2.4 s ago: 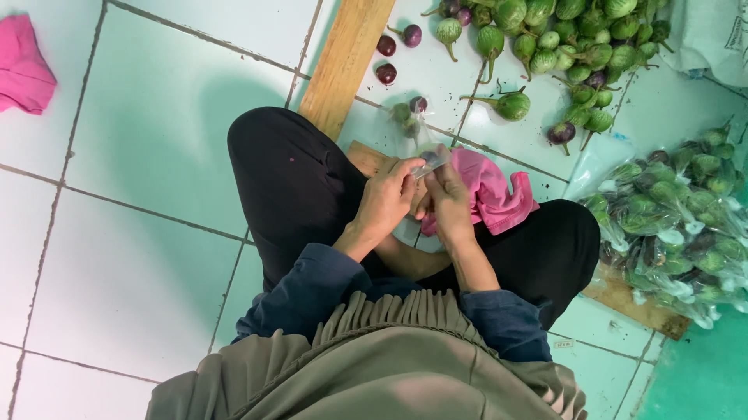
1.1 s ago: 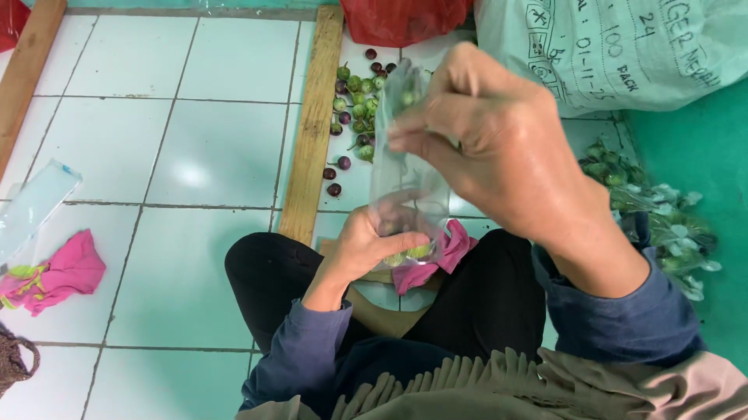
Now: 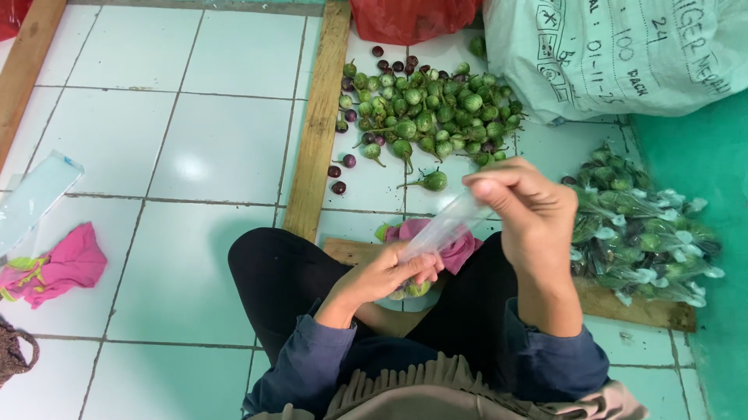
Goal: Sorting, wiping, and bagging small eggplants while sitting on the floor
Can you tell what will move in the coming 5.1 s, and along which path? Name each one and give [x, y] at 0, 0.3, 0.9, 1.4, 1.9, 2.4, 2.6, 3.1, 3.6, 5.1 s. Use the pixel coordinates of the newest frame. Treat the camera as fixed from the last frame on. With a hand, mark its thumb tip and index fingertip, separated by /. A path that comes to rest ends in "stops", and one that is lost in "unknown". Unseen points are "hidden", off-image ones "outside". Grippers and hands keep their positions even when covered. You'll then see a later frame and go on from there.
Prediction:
clear bag filled with small eggplants: [425, 251] [422, 244] [408, 256] [407, 307] [406, 273] [390, 274] stops
left hand: [433, 257]/[435, 274] [434, 258]/[438, 281] [410, 243]/[413, 274] [423, 303]/[406, 316] [421, 274]/[424, 246] [396, 253]/[400, 244] [392, 253]/[393, 250] [396, 266]/[390, 261] [389, 257]/[389, 259] [395, 260]/[393, 254]
right hand: [473, 182]/[471, 182] [422, 228]/[446, 168] [490, 178]/[496, 170] [433, 312]/[448, 321] [413, 247]/[412, 245] [393, 267]/[397, 258] [392, 262]/[391, 255] [396, 262]/[392, 259] [395, 262]/[393, 255] [397, 260]/[393, 253]

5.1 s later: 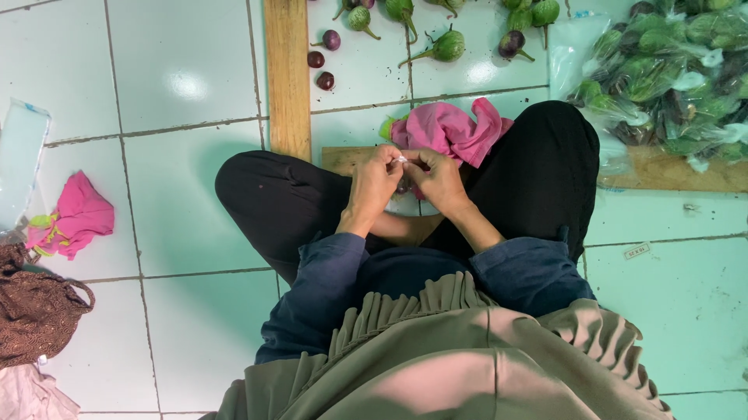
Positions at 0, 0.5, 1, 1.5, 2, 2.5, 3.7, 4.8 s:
clear bag filled with small eggplants: [402, 177] [415, 164] [531, 109] [667, 95] outside outside stops
thin clear plastic bag: hidden hidden hidden hidden hidden hidden [596, 146] outside
left hand: [402, 163]/[398, 157] [410, 151]/[411, 140] [547, 124]/[545, 77] [664, 94]/[636, 82] [741, 48]/outside [678, 75]/[694, 49] [607, 146]/[610, 142] [618, 48]/[611, 47]
right hand: [402, 164]/[396, 156] [417, 149]/[412, 137] [562, 99]/[565, 79] [721, 88]/[732, 75] outside [704, 147]/[702, 132] [605, 156]/[606, 159] outside

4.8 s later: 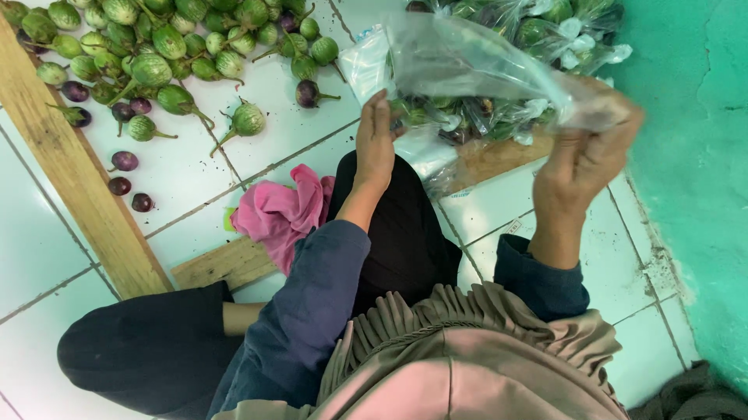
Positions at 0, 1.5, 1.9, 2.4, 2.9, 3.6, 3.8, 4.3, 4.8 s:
pink wiping cloth: [282, 215] [289, 222] [287, 231] [253, 222] [266, 236] [301, 224] [303, 239] [265, 270] [275, 269]
small dark purple eggplant: [141, 202] [141, 202] [162, 200] [204, 233] [233, 255] [251, 232] hidden hidden hidden
thin clear plastic bag: [479, 68] [393, 125] stops
left hand: [381, 103]/[385, 91] [152, 223]/[148, 210] [167, 207]/[151, 194] [207, 241]/[200, 228] [247, 259]/[240, 252] [251, 243]/[249, 222] [301, 261]/[306, 241] [241, 241]/[250, 230] [245, 242]/[252, 229]
right hand: [579, 108]/[584, 105] [292, 215]/[307, 203] [275, 236]/[285, 219] [246, 221]/[239, 213] [240, 235]/[251, 236] [284, 197]/[284, 190] [271, 205]/[276, 204] [238, 267]/[212, 249] [240, 254]/[234, 240]

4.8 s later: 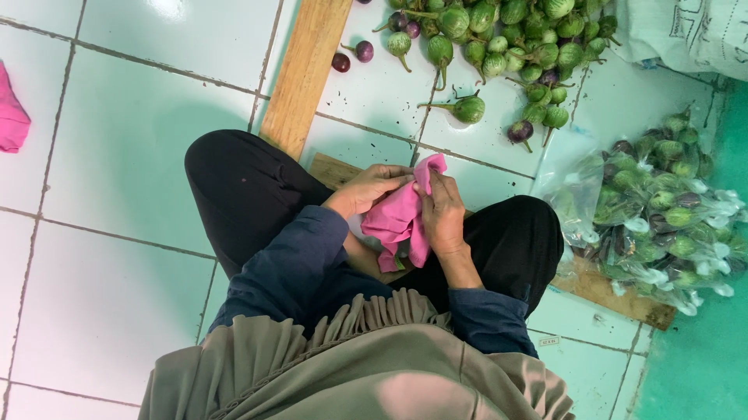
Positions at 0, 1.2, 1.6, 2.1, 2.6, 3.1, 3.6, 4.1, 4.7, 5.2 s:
pink wiping cloth: [403, 215] [402, 212] [411, 208] [406, 208] [406, 216] [410, 206] [405, 212] [413, 211] [432, 199] [432, 199]
small dark purple eggplant: hidden hidden [409, 168] [408, 173] [407, 179] [406, 163] [409, 165] [411, 166] [428, 173] [519, 157]
left hand: [415, 179]/[420, 174] [411, 169]/[419, 168] [410, 159]/[413, 160] [414, 178]/[422, 173] [413, 190]/[416, 157] [402, 157]/[410, 149] [416, 180]/[425, 171] [411, 166]/[414, 157] [431, 178]/[430, 167] [519, 166]/[536, 146]
right hand: [416, 185]/[422, 172] [403, 186]/[411, 180] [429, 179]/[436, 171] [419, 181]/[419, 179] [409, 182]/[427, 175] [425, 180]/[438, 166] [419, 180]/[424, 183] [435, 189]/[470, 157] [439, 170]/[441, 171] [525, 157]/[519, 146]

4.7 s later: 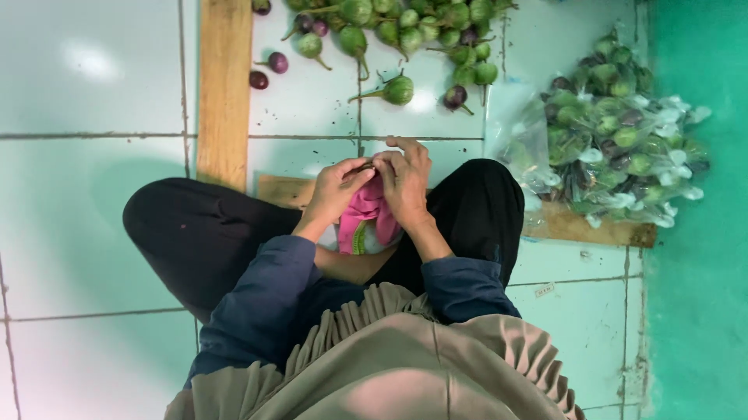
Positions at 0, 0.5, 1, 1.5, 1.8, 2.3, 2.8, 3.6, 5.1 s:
small dark purple eggplant: [367, 167] [416, 129] [412, 110] [408, 105] [401, 113] [437, 126] [402, 152] [400, 150] [409, 153]
thin clear plastic bag: [524, 142] [524, 142] [524, 142] [534, 146] [577, 156] [423, 53] [373, 165] [382, 150] [371, 192]
left hand: [372, 171]/[370, 160] [449, 135]/[458, 111] [558, 164]/[569, 165] [432, 114]/[434, 103] [578, 133]/[572, 134] [384, 115]/[372, 94] [354, 160]/[341, 167] [333, 163]/[297, 118] [363, 179]/[351, 182]
right hand: [376, 161]/[378, 161] [454, 124]/[447, 115] [452, 113]/[449, 102] [452, 110]/[450, 96] [436, 110]/[434, 102] [452, 134]/[459, 114] [417, 161]/[413, 142] [425, 151]/[411, 153] [427, 161]/[422, 142]

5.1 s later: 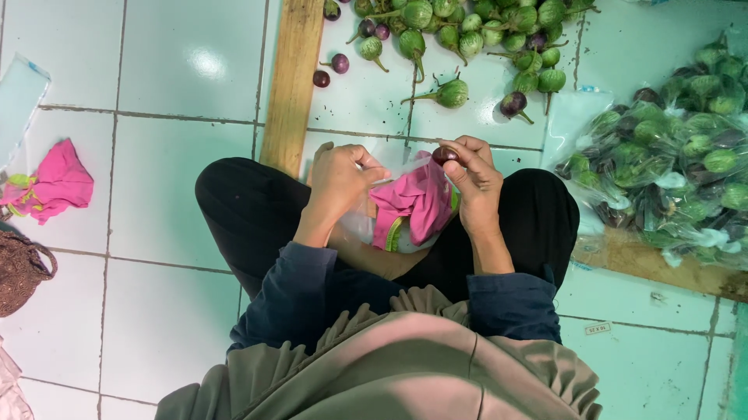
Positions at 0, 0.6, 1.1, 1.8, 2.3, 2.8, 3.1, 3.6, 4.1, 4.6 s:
pink wiping cloth: [414, 203] [414, 203] [414, 203] [414, 203] [408, 205] [406, 202] [411, 200] [413, 203] [425, 221] [412, 201]
small dark purple eggplant: [444, 155] [429, 160] [419, 170] [386, 156] [359, 144] [356, 137] [349, 132] stops
thin clear plastic bag: [395, 187] [400, 188] [397, 189] [403, 185] [352, 133] [334, 99] [328, 63] [336, 81] stops
small green eggplant: [520, 18] [520, 18] [520, 18] [520, 18] [520, 18] [520, 18] [520, 18] [520, 18] [520, 28] [463, 58]
left hand: [386, 173]/[375, 175] [394, 187]/[384, 182] [399, 186]/[389, 181] [411, 184]/[411, 171] [351, 109]/[355, 108] [308, 63]/[295, 48] [328, 46]/[308, 17] [462, 78]/[472, 65] [499, 51]/[510, 16] [450, 79]/[450, 75]
right hand: [445, 159]/[444, 141] [429, 168]/[425, 150] [417, 177]/[414, 157] [414, 173]/[409, 165] [431, 168]/[429, 158] [422, 176]/[441, 158] [423, 171]/[446, 170] [438, 174]/[434, 167] [432, 174]/[439, 184] [435, 167]/[428, 168]

